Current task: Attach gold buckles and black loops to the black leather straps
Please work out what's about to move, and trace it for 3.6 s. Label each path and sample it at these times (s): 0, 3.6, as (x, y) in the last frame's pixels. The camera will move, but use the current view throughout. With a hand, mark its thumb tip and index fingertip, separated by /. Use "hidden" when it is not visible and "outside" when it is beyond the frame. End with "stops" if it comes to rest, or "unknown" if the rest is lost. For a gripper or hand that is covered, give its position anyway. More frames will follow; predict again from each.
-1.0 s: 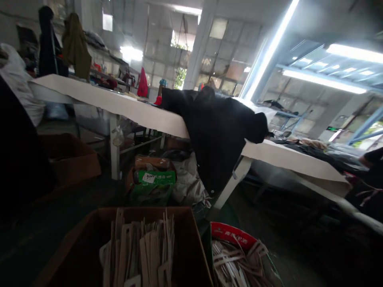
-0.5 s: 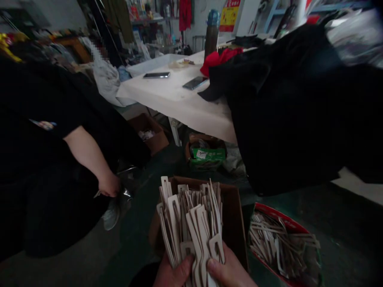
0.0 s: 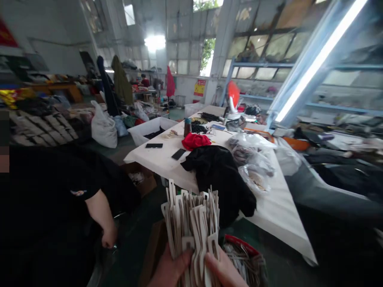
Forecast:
bundle of beige flat hangers: (193, 235) (250, 161)
left hand: (192, 246)/(189, 233) (245, 149)/(247, 155)

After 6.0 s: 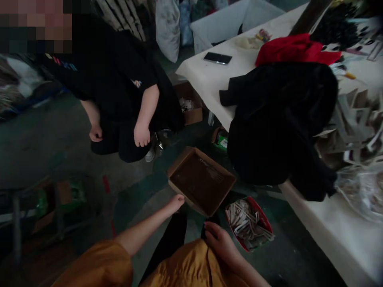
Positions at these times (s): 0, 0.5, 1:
right hand: (207, 231)/(203, 223) (207, 186)/(208, 181) unknown

